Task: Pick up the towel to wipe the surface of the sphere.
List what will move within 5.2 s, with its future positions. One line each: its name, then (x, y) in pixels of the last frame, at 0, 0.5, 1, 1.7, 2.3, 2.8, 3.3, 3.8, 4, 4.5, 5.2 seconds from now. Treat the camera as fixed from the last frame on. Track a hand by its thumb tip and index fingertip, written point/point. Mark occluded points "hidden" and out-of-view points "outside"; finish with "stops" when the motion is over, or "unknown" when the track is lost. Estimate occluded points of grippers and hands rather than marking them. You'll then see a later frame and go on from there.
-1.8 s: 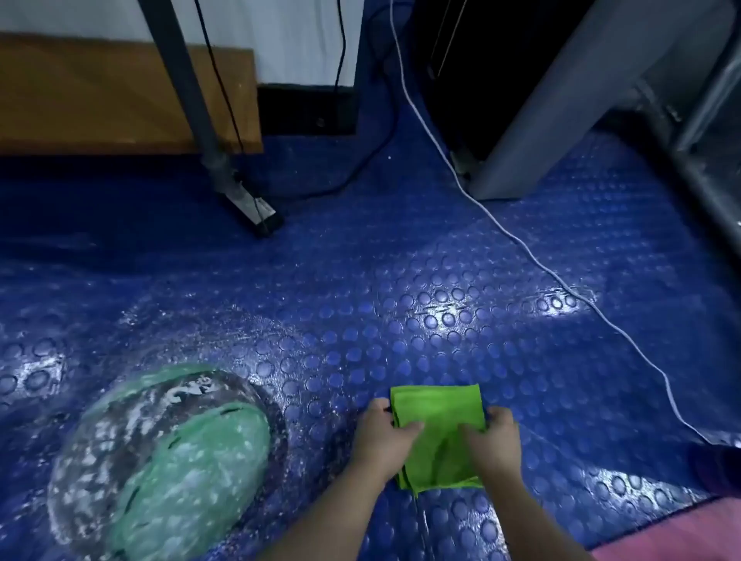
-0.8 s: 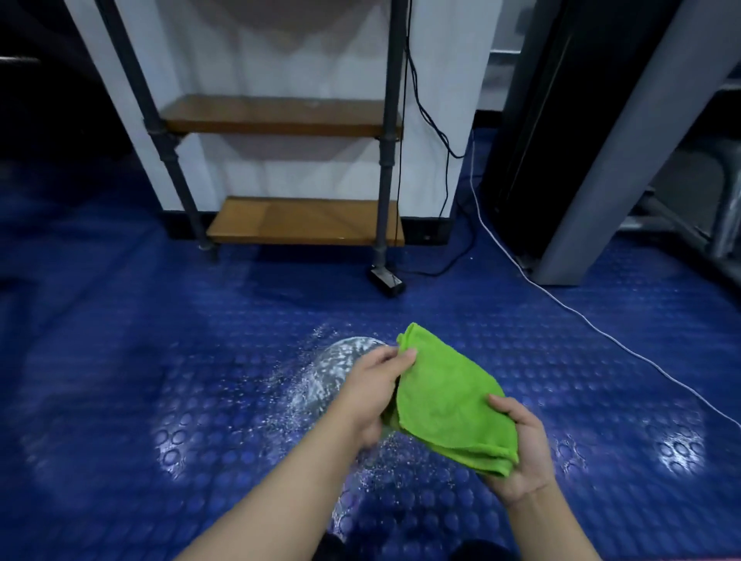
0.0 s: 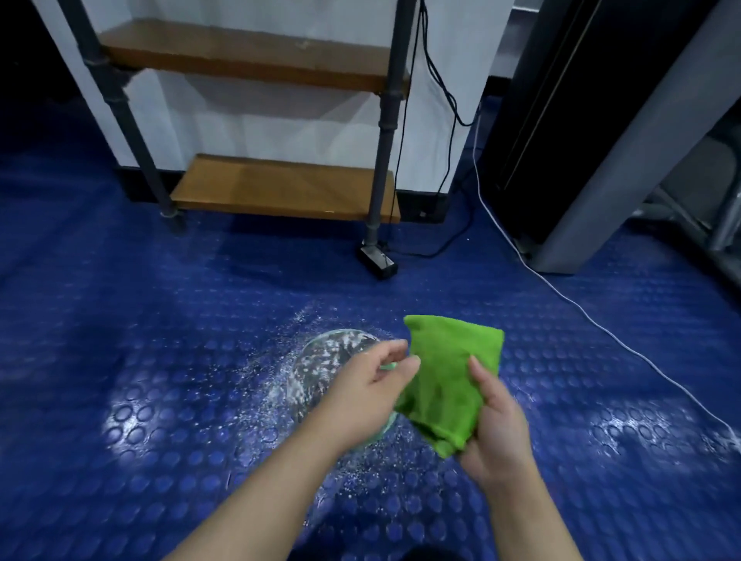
lime green towel: (449, 377) (434, 390) (424, 410) (363, 352) (388, 355) (362, 352) (351, 346) (359, 341) (378, 350) (363, 350) (363, 339)
left hand: (413, 359)/(418, 345) (420, 366)/(428, 362) (428, 423)/(424, 380) (355, 408)/(343, 336) (371, 413)/(340, 323) (353, 423)/(327, 321) (357, 411)/(321, 320) (360, 414)/(329, 322) (361, 419)/(331, 325) (356, 405)/(330, 316) (361, 400)/(324, 319)
right hand: (465, 359)/(427, 353) (445, 355)/(432, 364) (438, 376)/(449, 359) (340, 359)/(363, 318) (388, 334)/(381, 341) (366, 330)/(365, 310) (356, 325)/(358, 309) (362, 326)/(363, 313) (388, 323)/(383, 318) (363, 370)/(356, 332) (372, 327)/(373, 310)

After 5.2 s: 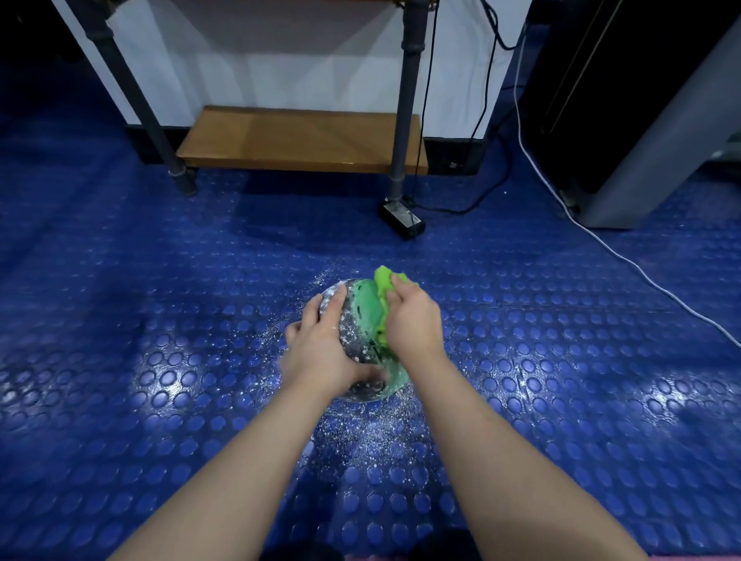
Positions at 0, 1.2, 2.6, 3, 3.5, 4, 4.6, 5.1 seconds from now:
lime green towel: (386, 303) (381, 319) (409, 323) (387, 319) (387, 320) (385, 314) (438, 366) (423, 384)
green and black ball: (360, 340) (351, 354) (353, 348) (354, 343) (352, 342) (358, 339) (367, 338) (363, 335)
left hand: (384, 370)/(341, 281) (364, 412)/(325, 303) (353, 404)/(316, 299) (364, 396)/(342, 285) (364, 397)/(335, 284) (375, 380)/(341, 277) (387, 383)/(352, 277) (384, 377)/(340, 273)
right hand: (395, 290)/(397, 271) (359, 315)/(371, 278) (413, 289)/(405, 286) (384, 289)/(388, 271) (390, 295)/(385, 280) (383, 308)/(377, 287) (439, 348)/(429, 327) (427, 373)/(422, 342)

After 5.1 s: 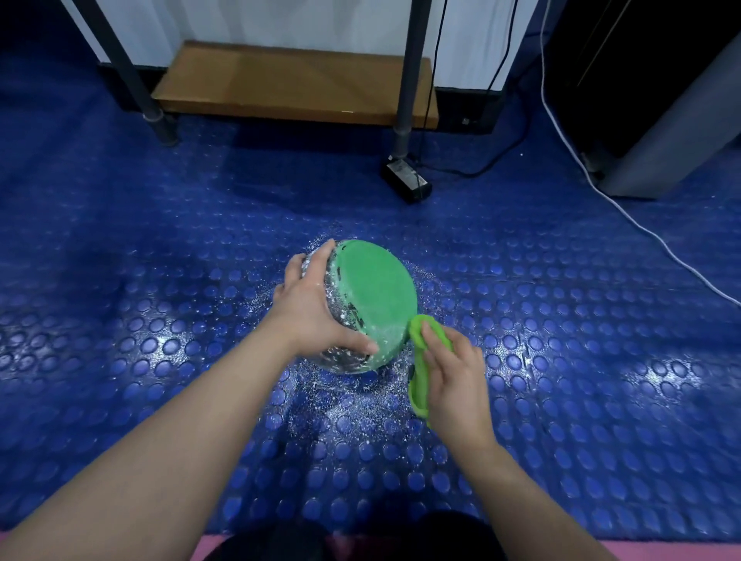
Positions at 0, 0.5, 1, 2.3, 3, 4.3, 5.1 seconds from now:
lime green towel: (423, 361) (382, 280) (395, 284) (386, 303) (399, 312) (405, 284) (386, 286)
green and black ball: (358, 307) (351, 305) (356, 312) (341, 325) (338, 329) (363, 326) (365, 321)
left hand: (379, 354)/(334, 236) (358, 366)/(332, 242) (368, 377)/(336, 249) (343, 394)/(318, 261) (338, 401)/(314, 264) (355, 402)/(324, 259) (368, 394)/(334, 260)
right hand: (428, 349)/(424, 315) (367, 281)/(377, 245) (384, 288)/(390, 255) (388, 259)/(391, 246) (400, 275)/(392, 275) (399, 266)/(405, 248) (376, 291)/(383, 247)

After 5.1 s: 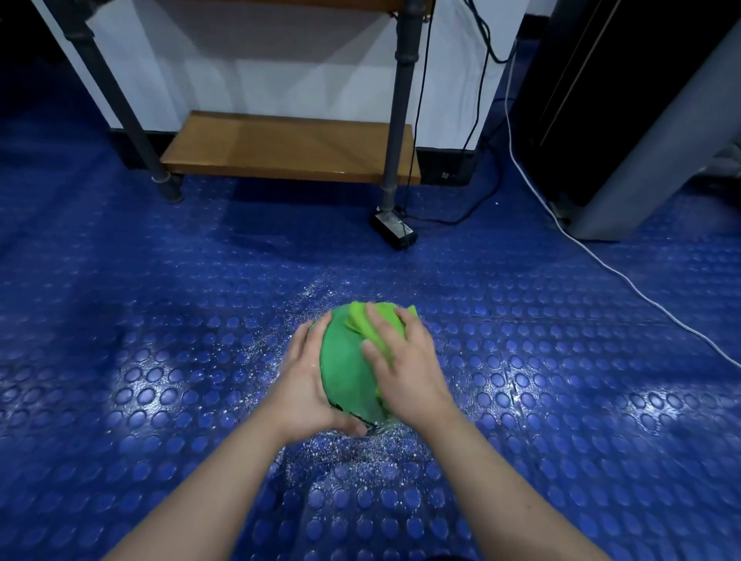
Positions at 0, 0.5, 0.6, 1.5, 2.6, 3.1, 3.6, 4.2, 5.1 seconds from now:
lime green towel: (380, 333) (405, 335) (415, 343) (426, 351) (372, 325) (392, 351) (396, 354) (383, 337) (398, 375)
green and black ball: (361, 367) (361, 366) (363, 368) (364, 363) (355, 367) (351, 367) (349, 369) (341, 369) (349, 367)
left hand: (366, 438)/(331, 309) (375, 438)/(333, 310) (376, 437)/(334, 310) (382, 428)/(328, 310) (358, 426)/(336, 304) (360, 425)/(332, 310) (367, 428)/(327, 312) (356, 433)/(313, 318) (358, 429)/(321, 311)
right hand: (370, 338)/(376, 297) (409, 313)/(399, 323) (418, 318)/(407, 326) (435, 319)/(423, 327) (379, 325)/(373, 299) (389, 355)/(402, 323) (400, 355)/(405, 326) (371, 337)/(376, 306) (411, 361)/(420, 327)

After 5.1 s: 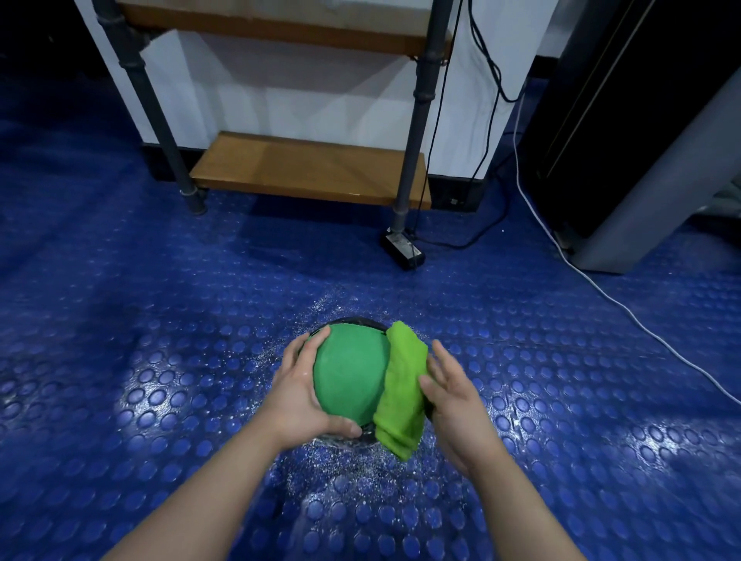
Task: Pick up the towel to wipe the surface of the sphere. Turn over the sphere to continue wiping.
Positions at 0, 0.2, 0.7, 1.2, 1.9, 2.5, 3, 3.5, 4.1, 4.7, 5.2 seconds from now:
lime green towel: (403, 390) (400, 393) (454, 382) (402, 371) (398, 362) (427, 381) (416, 375) (392, 358) (419, 385) (412, 387) (438, 420)
green and black ball: (357, 378) (353, 380) (357, 381) (357, 384) (359, 377) (364, 376) (364, 373) (366, 385) (368, 395) (350, 403) (377, 410)
left hand: (362, 439)/(333, 323) (362, 440)/(331, 324) (360, 441)/(331, 325) (363, 446)/(338, 330) (370, 429)/(341, 320) (371, 426)/(338, 318) (373, 422)/(340, 316) (348, 449)/(362, 330) (385, 415)/(328, 345) (344, 413)/(301, 356) (366, 422)/(344, 358)
right hand: (416, 377)/(426, 345) (402, 385)/(425, 371) (452, 360)/(464, 358) (386, 348)/(390, 324) (391, 335)/(399, 319) (427, 355)/(411, 363) (421, 337)/(412, 344) (380, 329)/(379, 315) (425, 348)/(418, 365) (409, 339)/(404, 346) (446, 378)/(430, 390)

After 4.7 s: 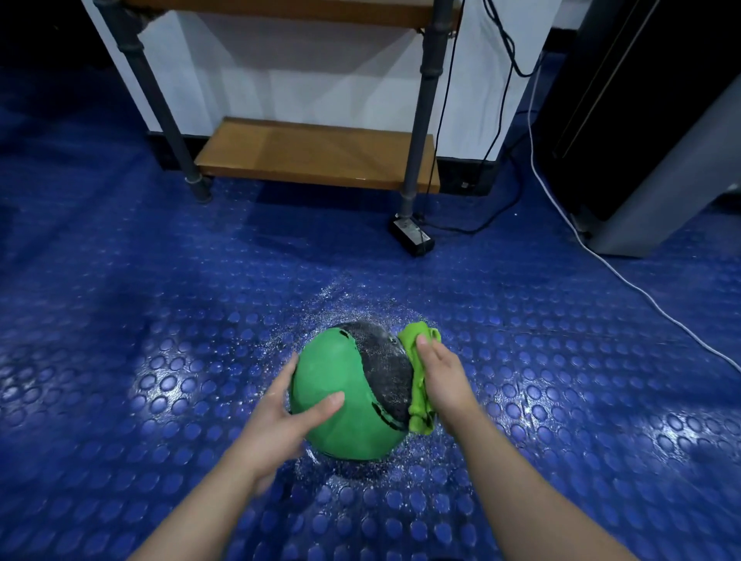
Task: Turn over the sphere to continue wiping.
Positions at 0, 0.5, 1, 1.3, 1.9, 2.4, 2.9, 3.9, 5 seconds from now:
lime green towel: (419, 375) (445, 408) (455, 382) (419, 344) (404, 347) (419, 334) (404, 323) (436, 357) (448, 367)
green and black ball: (355, 391) (382, 398) (397, 401) (395, 390) (377, 382) (381, 375) (386, 375) (389, 373) (389, 381)
left hand: (348, 401)/(306, 344) (370, 409)/(350, 345) (405, 472)/(383, 344) (398, 442)/(374, 325) (383, 422)/(350, 321) (385, 410)/(349, 316) (395, 406)/(359, 313) (402, 403)/(363, 312) (394, 419)/(360, 320)
right hand: (415, 326)/(411, 333) (453, 365)/(437, 378) (453, 349)/(435, 347) (410, 333)/(413, 317) (381, 356)/(393, 322) (423, 308)/(419, 305) (399, 320)/(400, 309) (433, 350)/(435, 326) (451, 331)/(453, 335)

